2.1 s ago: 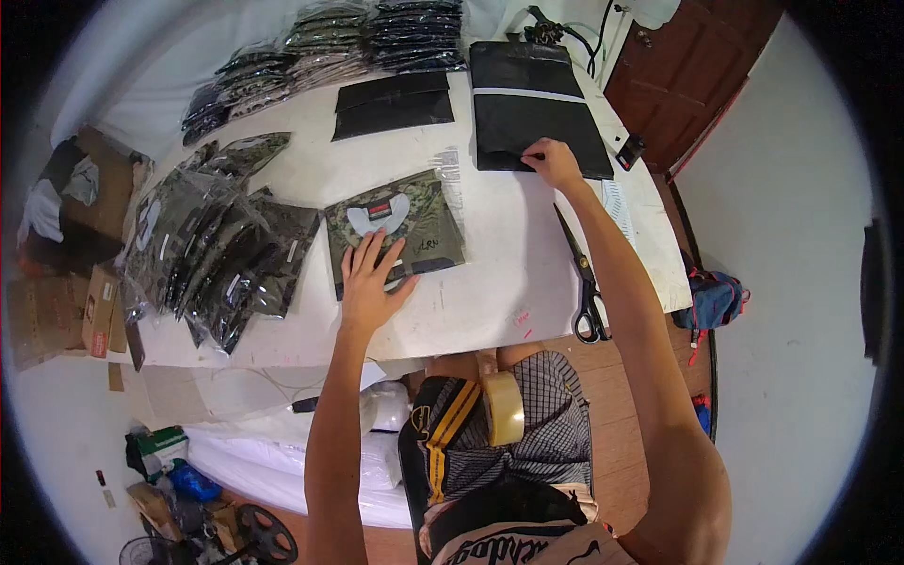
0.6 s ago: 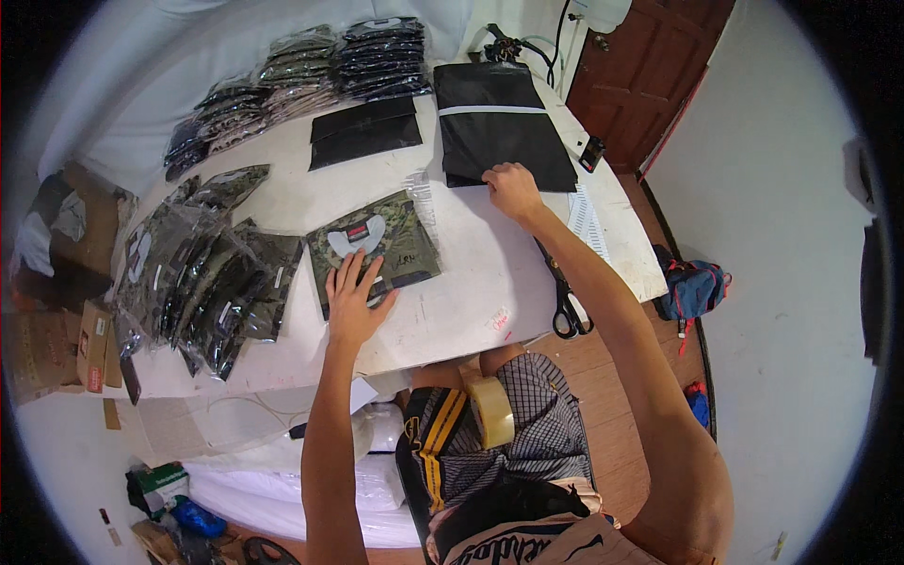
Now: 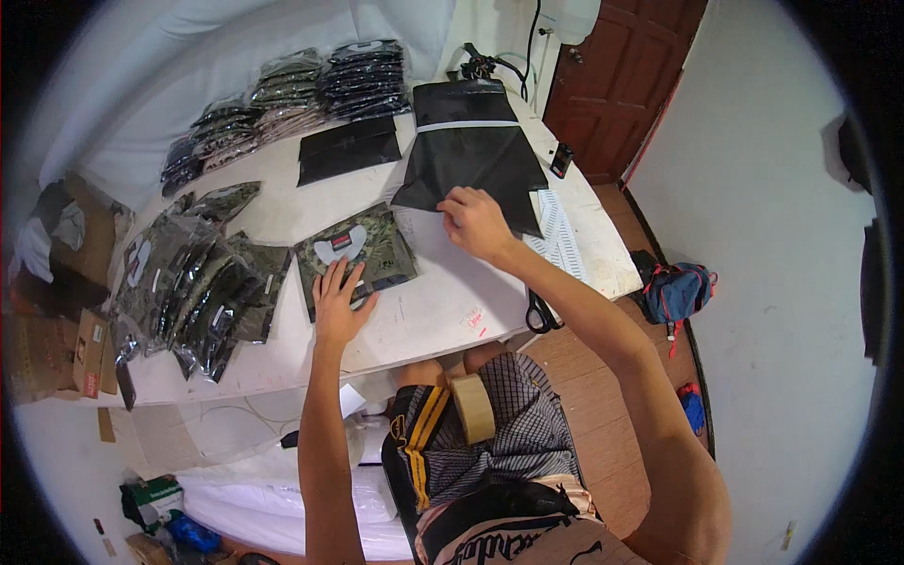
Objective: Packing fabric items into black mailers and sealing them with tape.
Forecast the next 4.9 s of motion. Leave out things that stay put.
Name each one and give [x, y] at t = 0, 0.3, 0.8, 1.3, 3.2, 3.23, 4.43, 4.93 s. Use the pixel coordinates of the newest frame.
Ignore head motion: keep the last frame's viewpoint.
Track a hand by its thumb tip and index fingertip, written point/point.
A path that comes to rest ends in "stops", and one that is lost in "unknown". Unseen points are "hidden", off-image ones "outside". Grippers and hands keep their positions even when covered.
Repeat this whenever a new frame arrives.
black plastic mailer: [469, 172] [446, 192] [382, 244] [373, 235] [373, 220] [373, 224] [363, 241] [323, 196]
left hand: [373, 296]/[360, 265] [372, 297]/[360, 265] [358, 300]/[350, 277] [377, 302]/[368, 288] [272, 227]/[251, 224] [269, 227]/[244, 225] [419, 297]/[408, 277] [301, 226]/[340, 185]
right hand: [449, 220]/[444, 212] [385, 243]/[383, 235] [351, 284]/[346, 248] [336, 277]/[350, 249] [447, 258]/[454, 263] [440, 261]/[444, 268] [430, 206]/[426, 211] [318, 250]/[308, 232]

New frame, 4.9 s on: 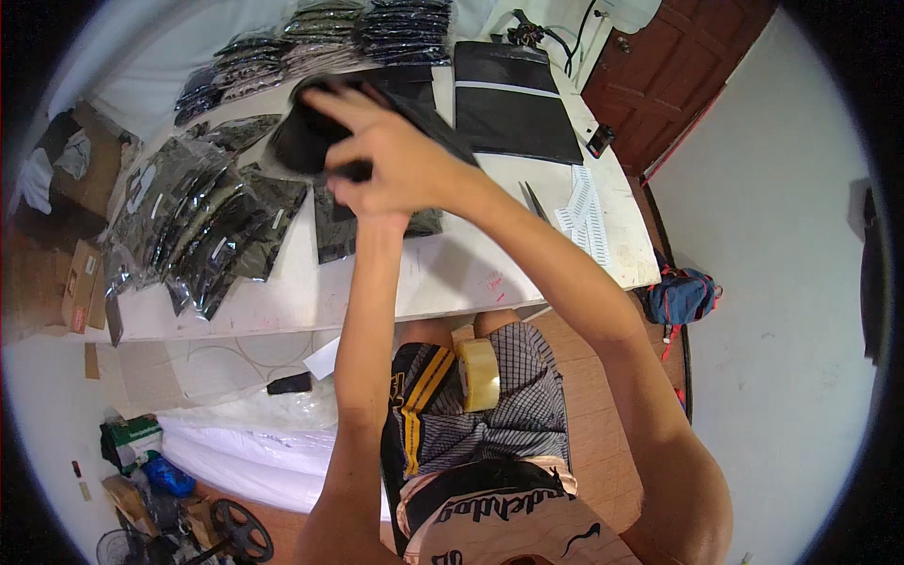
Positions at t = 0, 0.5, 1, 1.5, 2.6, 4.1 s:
black plastic mailer: [370, 124] [422, 194] [418, 215] [425, 199] [416, 199] [407, 200]
camouflage shirt in clear bag: [353, 223] [353, 223] [354, 219] [355, 215] [283, 287] [417, 323]
left hand: [339, 152]/[385, 119] [315, 212]/[354, 197] [358, 188]/[358, 182] [336, 195]/[322, 188] [209, 321]/[174, 307] [367, 343]/[387, 322]
right hand: [358, 176]/[351, 157] [420, 281]/[413, 269] [418, 277]/[450, 290] [423, 240]/[434, 226] [416, 254]/[406, 236] [479, 297]/[469, 255]

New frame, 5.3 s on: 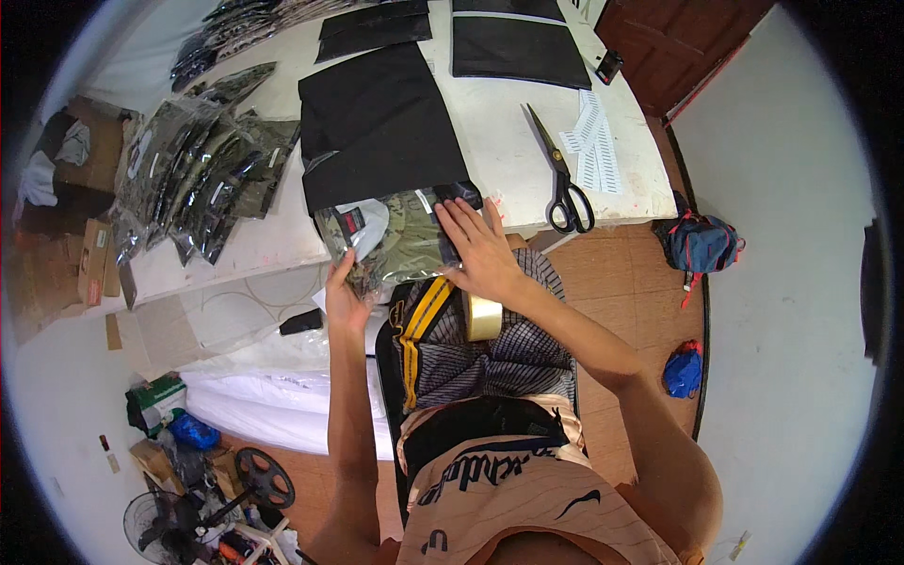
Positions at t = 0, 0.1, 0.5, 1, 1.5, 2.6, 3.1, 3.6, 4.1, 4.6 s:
black plastic mailer: [381, 130] [384, 130] [395, 130] [407, 118] [407, 119] [391, 136] [390, 136] [393, 134] [391, 126] [391, 126]
camouflage shirt in clear bag: [388, 240] [390, 239] [406, 221] [417, 204] [400, 231] [382, 296] [392, 302] [393, 281] [387, 247] [384, 236]
left hand: [350, 250]/[351, 237] [350, 248]/[351, 235] [363, 223]/[359, 210] [385, 197]/[374, 181] [367, 228]/[362, 205] [342, 323]/[344, 308] [363, 327]/[358, 309] [370, 304]/[367, 285] [380, 272]/[385, 255] [374, 257]/[384, 240]
right hand: [443, 270]/[445, 207] [445, 272]/[446, 206] [457, 255]/[471, 194] [467, 247]/[489, 191] [470, 250]/[481, 196] [450, 189]/[446, 175] [441, 182]/[441, 173] [437, 169]/[439, 163] [472, 200]/[465, 187] [467, 241]/[467, 219]

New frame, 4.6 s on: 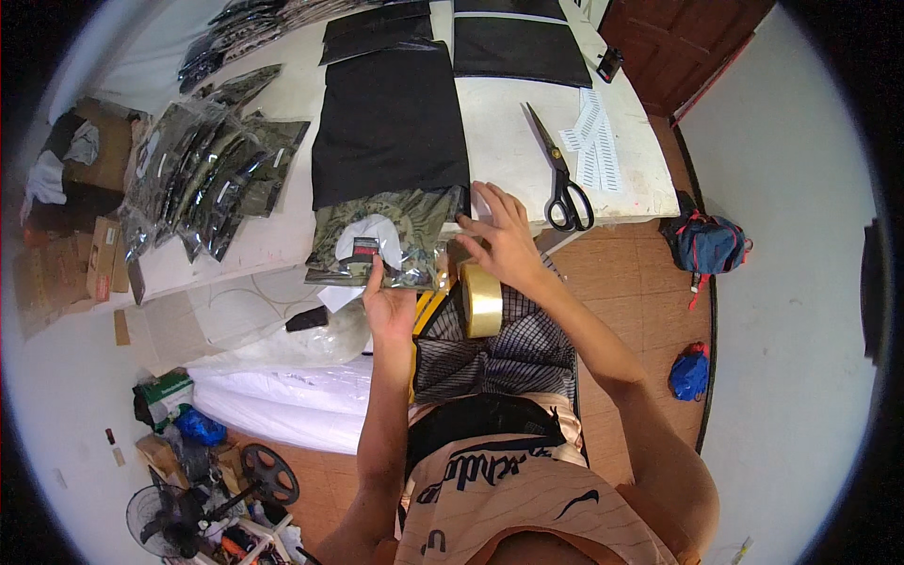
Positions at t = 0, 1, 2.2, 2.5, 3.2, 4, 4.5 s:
black plastic mailer: [390, 127] [404, 123] [416, 127] [413, 125] [381, 142] [367, 159] [380, 162]
camouflage shirt in clear bag: [384, 234] [397, 210] [407, 216] [403, 207] [383, 203] hidden hidden
left hand: [374, 255]/[384, 239] [375, 227]/[394, 213] [384, 230]/[398, 214] [384, 205]/[402, 189] [317, 217]/[356, 167] [341, 170]/[356, 149] [360, 170]/[379, 153]
right hand: [466, 240]/[466, 218] [481, 236]/[481, 223] [411, 286]/[412, 259] [413, 291]/[414, 252] [392, 273]/[385, 229] [399, 277]/[388, 257] [410, 289]/[396, 266]

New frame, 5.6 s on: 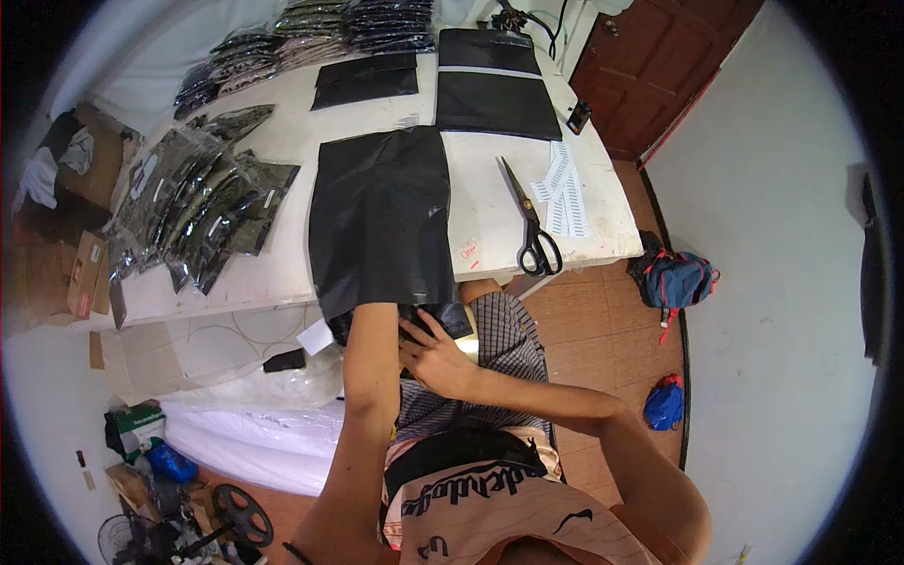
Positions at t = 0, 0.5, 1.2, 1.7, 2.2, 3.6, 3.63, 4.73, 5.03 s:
left hand: [376, 240]/[389, 228] [381, 245]/[390, 232] [376, 296]/[376, 279] [303, 293]/[313, 256] [313, 305]/[345, 284] [313, 283]/[307, 286] [315, 281]/[307, 281] [361, 284]/[334, 245] [336, 303]/[329, 254]
right hand: [411, 368]/[398, 349] [444, 280]/[449, 284] [462, 301]/[466, 295] [467, 264]/[440, 228] [489, 285]/[443, 267] [456, 240]/[470, 237] [456, 240]/[469, 237] [407, 271]/[425, 217] [446, 287]/[443, 227]

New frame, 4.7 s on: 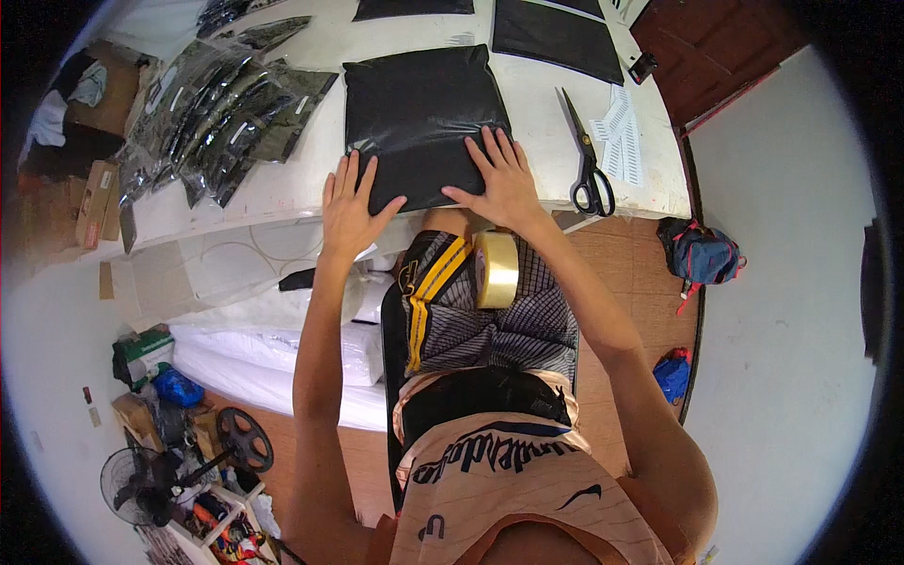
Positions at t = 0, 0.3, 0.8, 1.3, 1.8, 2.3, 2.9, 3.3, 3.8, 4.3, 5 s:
black plastic mailer: [427, 127] [430, 129] [432, 129] [433, 143] [437, 147] [446, 143] [435, 142] [436, 141] [438, 141] [434, 143] [427, 142]
left hand: [397, 199]/[371, 156] [368, 217]/[366, 164] [343, 216]/[379, 180] [351, 231]/[385, 196] [358, 234]/[387, 199] [358, 229]/[390, 198] [356, 219]/[379, 187] [357, 211]/[377, 176] [344, 198]/[369, 181] [372, 175]/[369, 169] [370, 162]/[368, 158]
right hand: [450, 190]/[474, 137] [489, 212]/[493, 150] [515, 195]/[500, 164] [463, 151]/[467, 108] [389, 119]/[404, 75] [393, 118]/[390, 80] [530, 224]/[501, 168] [520, 202]/[492, 157] [536, 180]/[504, 156] [505, 162]/[504, 156] [463, 165]/[464, 140]

